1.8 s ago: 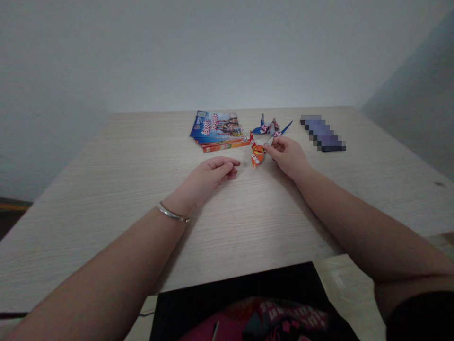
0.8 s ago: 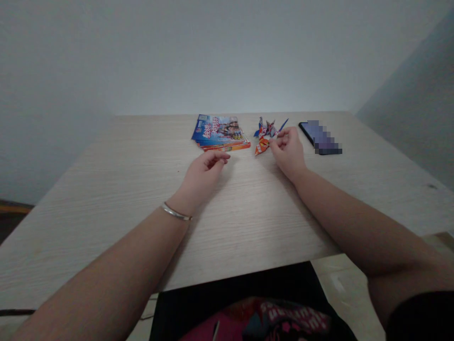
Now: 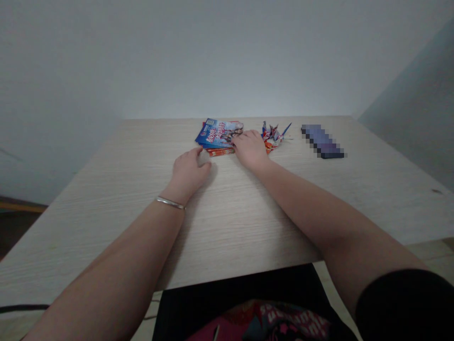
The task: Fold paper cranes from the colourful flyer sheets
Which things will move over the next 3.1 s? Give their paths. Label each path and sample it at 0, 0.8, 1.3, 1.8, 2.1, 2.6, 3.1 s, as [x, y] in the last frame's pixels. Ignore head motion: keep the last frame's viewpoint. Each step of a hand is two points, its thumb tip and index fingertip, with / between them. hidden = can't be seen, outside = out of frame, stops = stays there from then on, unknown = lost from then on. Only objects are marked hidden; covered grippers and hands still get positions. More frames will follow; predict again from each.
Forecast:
red and blue flyer sheet: [221, 134] [213, 125] [241, 178] stops
left hand: [208, 163]/[204, 149] [203, 145]/[176, 120] [236, 179]/[240, 179] [240, 188]/[244, 182] [239, 191]/[244, 183] [239, 191]/[242, 175] [238, 194]/[234, 169]
right hand: [236, 143]/[233, 144] [241, 129]/[241, 131] [256, 162]/[260, 159] [315, 147]/[322, 131] [306, 148]/[316, 130] [273, 149]/[269, 149] [254, 197]/[247, 167]

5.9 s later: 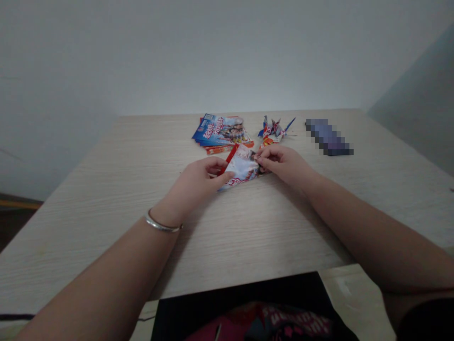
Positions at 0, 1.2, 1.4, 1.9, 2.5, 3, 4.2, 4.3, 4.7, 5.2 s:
red and blue flyer sheet: [241, 169] [240, 174] [240, 175] [240, 176] [240, 176] [244, 182] [249, 176] [249, 175] [246, 165] [250, 176]
left hand: [235, 173]/[232, 173] [230, 171]/[234, 157] [229, 170]/[236, 158] [229, 171]/[236, 160] [230, 171]/[236, 161] [233, 173]/[238, 160] [237, 173]/[237, 170] [237, 173]/[238, 169] [228, 171]/[226, 169] [229, 186]/[233, 180]
right hand: [252, 161]/[258, 165] [240, 165]/[241, 165] [240, 165]/[240, 167] [240, 163]/[238, 165] [240, 163]/[238, 165] [242, 165]/[242, 164] [249, 165]/[248, 167] [250, 164]/[247, 164] [249, 168]/[250, 140] [259, 173]/[256, 164]

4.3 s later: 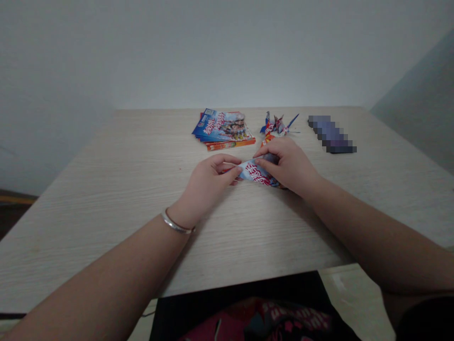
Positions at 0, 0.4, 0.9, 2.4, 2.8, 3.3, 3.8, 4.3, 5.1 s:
red and blue flyer sheet: [255, 172] [253, 161] [255, 173] [261, 174] [257, 174] [258, 167] [257, 169] [255, 175] [247, 173]
left hand: [244, 170]/[243, 166] [233, 167]/[231, 165] [235, 183]/[238, 177] [235, 193]/[241, 185] [235, 189]/[234, 179] [227, 175]/[232, 177] [227, 169]/[220, 166] [233, 173]/[230, 163] [224, 166]/[217, 156]
right hand: [256, 160]/[253, 161] [255, 165]/[256, 135] [264, 170]/[261, 161] [267, 165]/[265, 160] [259, 166]/[266, 165] [261, 155]/[268, 162] [256, 155]/[264, 158] [251, 162]/[261, 157] [250, 164]/[263, 162]

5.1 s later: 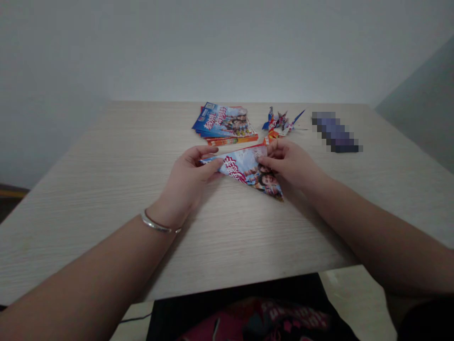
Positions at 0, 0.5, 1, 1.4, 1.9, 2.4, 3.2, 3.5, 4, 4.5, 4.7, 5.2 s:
red and blue flyer sheet: [250, 169] [251, 164] [252, 164] [253, 165] [254, 163] [251, 170] [256, 168] [257, 167] [257, 168] [258, 169] [258, 169] [255, 178]
left hand: [226, 161]/[218, 151] [236, 170]/[239, 157] [233, 170]/[239, 155] [234, 169]/[239, 156] [234, 166]/[232, 161] [241, 170]/[238, 163] [238, 170]/[236, 167] [236, 169]/[236, 174] [235, 169]/[235, 178] [236, 179]/[237, 187] [230, 175]/[232, 187] [240, 176]/[236, 184]
right hand: [253, 160]/[267, 158] [254, 152]/[257, 151] [254, 147]/[262, 153] [254, 146]/[261, 153] [264, 146]/[264, 144] [245, 163]/[247, 163] [255, 158]/[253, 158] [256, 156]/[253, 155] [256, 156]/[254, 155] [257, 159]/[255, 159] [257, 160]/[255, 160] [250, 169]/[246, 167]

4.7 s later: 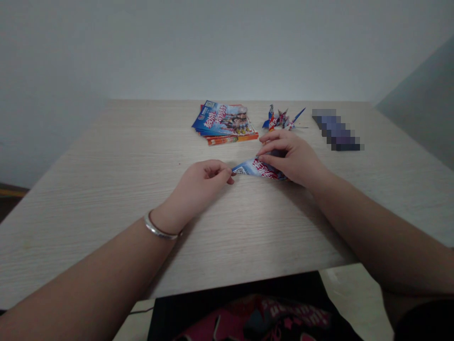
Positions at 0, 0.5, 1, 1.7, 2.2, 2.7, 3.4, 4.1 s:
red and blue flyer sheet: [259, 168] [256, 177] [250, 163] stops
left hand: [231, 173]/[233, 186] [240, 174]/[236, 183] [227, 171]/[226, 173] [235, 169]/[232, 179] [236, 167]/[231, 180] unknown
right hand: [258, 158]/[256, 158] [250, 167]/[247, 166] [253, 151]/[260, 155] [249, 156]/[248, 158] [250, 156]/[246, 158] [248, 155]/[245, 160] [251, 154]/[251, 161] [251, 156]/[251, 161]

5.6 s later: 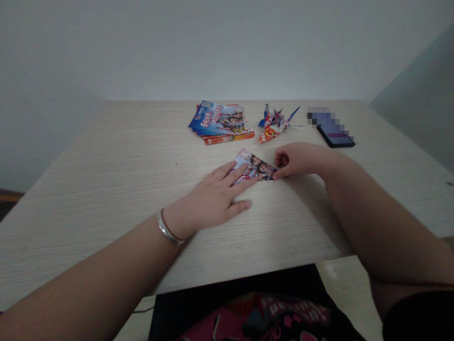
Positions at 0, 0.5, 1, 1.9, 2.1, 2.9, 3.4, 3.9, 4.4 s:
left hand: [250, 206]/[256, 180] [250, 206]/[255, 179] [250, 206]/[255, 179] [201, 190]/[207, 191] unknown
right hand: [273, 179]/[279, 171] [294, 174]/[290, 170] [261, 181]/[266, 176] [265, 181]/[272, 176] [265, 182]/[271, 177] [257, 162]/[263, 161] [258, 159]/[262, 161] [259, 159]/[262, 159] [259, 156]/[260, 157]

